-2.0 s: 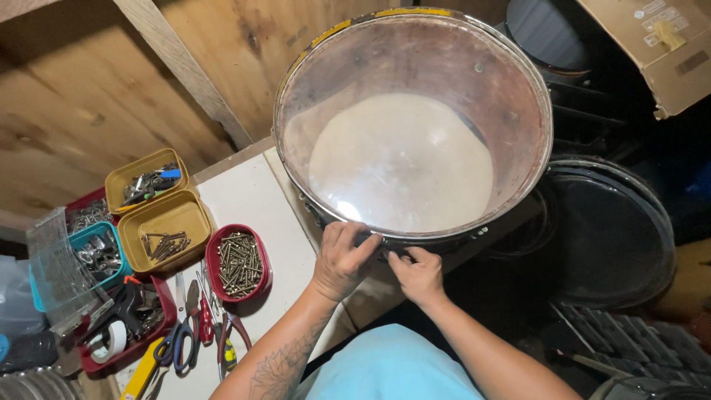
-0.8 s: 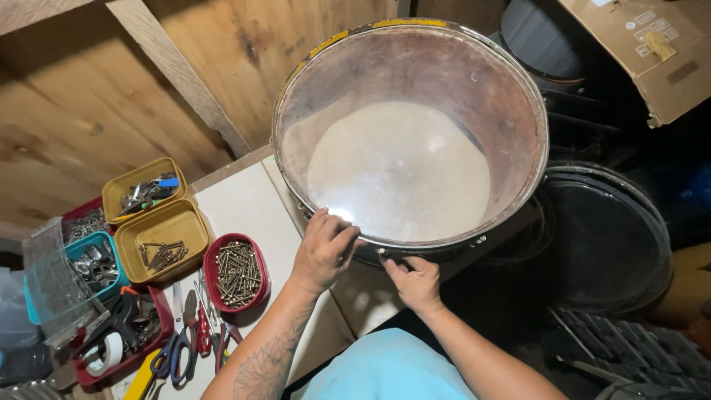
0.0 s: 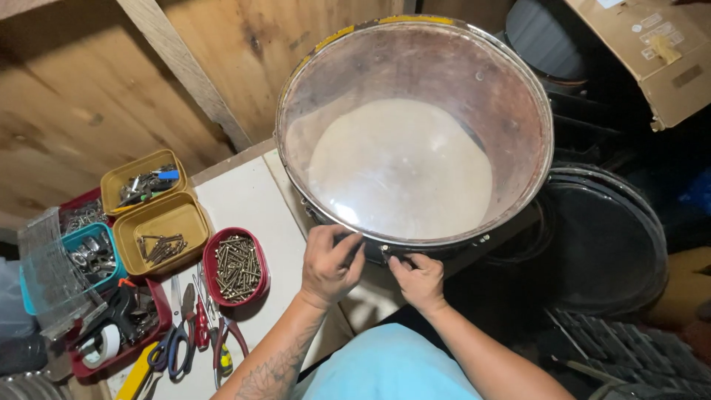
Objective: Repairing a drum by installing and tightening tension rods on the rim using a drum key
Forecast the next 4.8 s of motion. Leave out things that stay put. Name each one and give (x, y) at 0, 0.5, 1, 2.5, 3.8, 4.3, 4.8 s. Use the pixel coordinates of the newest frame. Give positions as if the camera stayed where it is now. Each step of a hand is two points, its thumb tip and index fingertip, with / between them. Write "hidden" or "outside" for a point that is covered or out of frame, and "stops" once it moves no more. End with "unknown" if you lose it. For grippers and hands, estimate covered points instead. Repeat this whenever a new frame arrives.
large drum with clear head: (414, 136) (415, 134) (414, 133) (416, 134) (391, 129) (392, 127) (396, 121)
metal tension rod: (384, 251) (385, 249) (384, 247) (502, 210) stops
left hand: (362, 243)/(360, 238) (388, 253)/(378, 249) (384, 248)/(379, 247) (322, 192)/(316, 210) (377, 223)/(374, 240) stops
right hand: (390, 258)/(395, 259) (393, 257)/(394, 255) (397, 262)/(399, 255) (476, 214)/(490, 232) (423, 220)/(428, 236) (424, 221)/(429, 241) (422, 219)/(405, 230)

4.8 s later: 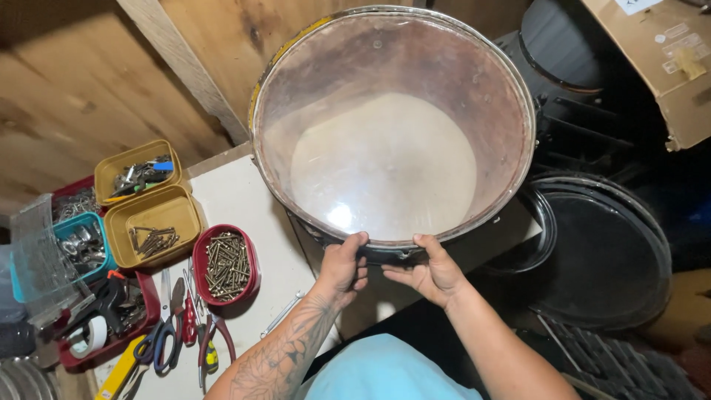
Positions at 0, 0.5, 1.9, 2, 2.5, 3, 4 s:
large drum with clear head: (392, 130) (408, 131) (420, 135) stops
left hand: (368, 235)/(360, 251) (373, 237)/(354, 262) (403, 254)/(411, 250) (400, 254)/(403, 252) (405, 261)/(403, 253) (405, 262)/(407, 255) (402, 266)/(405, 258)

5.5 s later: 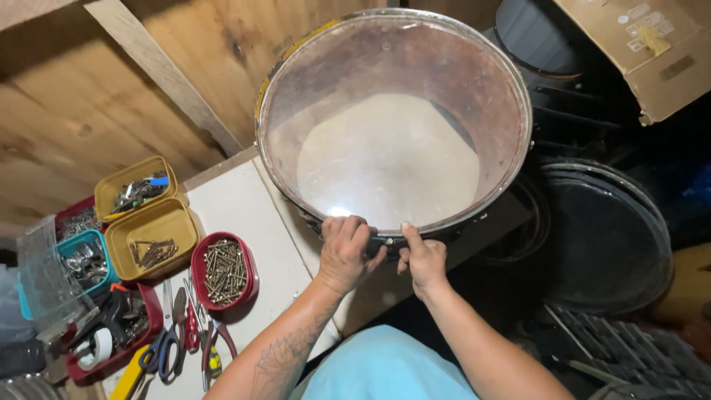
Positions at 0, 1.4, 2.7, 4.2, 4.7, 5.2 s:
left hand: (385, 245)/(371, 235) (384, 244)/(371, 236) (368, 240)/(372, 231) stops
right hand: (405, 223)/(402, 256) (405, 224)/(400, 259) (391, 255)/(399, 250) (390, 251)/(394, 252) (392, 252)/(398, 253) (420, 234)/(408, 249)

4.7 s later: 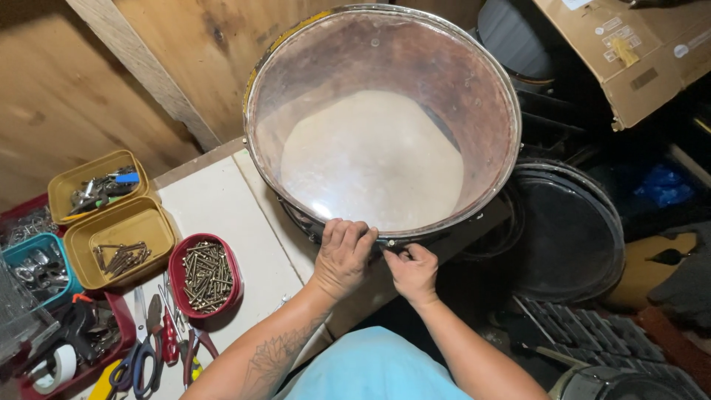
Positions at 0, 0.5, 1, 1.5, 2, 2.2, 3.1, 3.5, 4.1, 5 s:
left hand: (369, 240)/(375, 233) (372, 241)/(375, 233) (382, 246)/(374, 232) (391, 255)/(377, 233) (386, 244)/(375, 235) (385, 242)/(375, 240) (381, 240)/(375, 237) (379, 251)/(378, 233) (386, 249)/(382, 254) (390, 250)/(380, 252)
right hand: (388, 251)/(394, 252) (422, 234)/(405, 248) (398, 223)/(386, 261) (395, 226)/(384, 254) (395, 227)/(384, 253) (396, 228)/(382, 253) (396, 227)/(381, 252) (396, 225)/(384, 252) (396, 225)/(386, 253) (398, 224)/(382, 265)

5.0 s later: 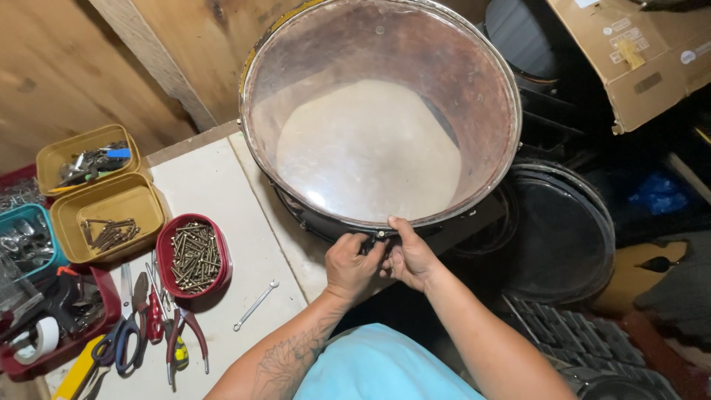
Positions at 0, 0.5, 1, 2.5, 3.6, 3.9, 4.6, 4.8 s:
small silver wrench: (256, 306) (256, 306) (256, 306) (287, 304) (378, 281) (352, 254) stops
metal tension rod: (381, 236) (381, 236) (381, 236) (368, 238) stops
left hand: (378, 240)/(369, 242) (377, 240)/(375, 242) (375, 243)/(369, 242) (292, 284)/(293, 282) (377, 254)/(372, 255) (362, 249)/(362, 246) (368, 243)/(361, 245) (365, 241)/(362, 244)
right hand: (388, 215)/(369, 255) (387, 217)/(376, 246) (388, 216)/(377, 246) (378, 217)/(359, 250) (373, 218)/(360, 247) (374, 219)/(362, 245) stops

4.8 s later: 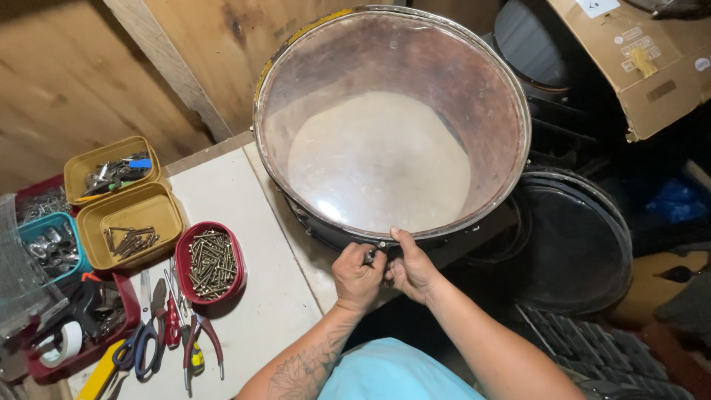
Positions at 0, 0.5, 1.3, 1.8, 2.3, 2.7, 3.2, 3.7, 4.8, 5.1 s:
small silver wrench: (368, 259) (368, 258) (421, 278) (427, 271) (389, 281) (339, 262) (378, 261) (368, 254) stops
left hand: (379, 249)/(376, 252) (372, 261)/(375, 260) (395, 256)/(395, 260) (395, 252)/(397, 258) (386, 253)/(387, 255) (355, 246)/(353, 244) (389, 256)/(377, 254) (380, 249)/(376, 253) stops
right hand: (391, 229)/(379, 253) (389, 224)/(374, 251) (395, 229)/(386, 261) (395, 227)/(392, 260) (393, 227)/(378, 258) (393, 223)/(377, 254) (391, 220)/(374, 246) (392, 226)/(373, 252) (392, 222)/(373, 254) (390, 227)/(377, 245)

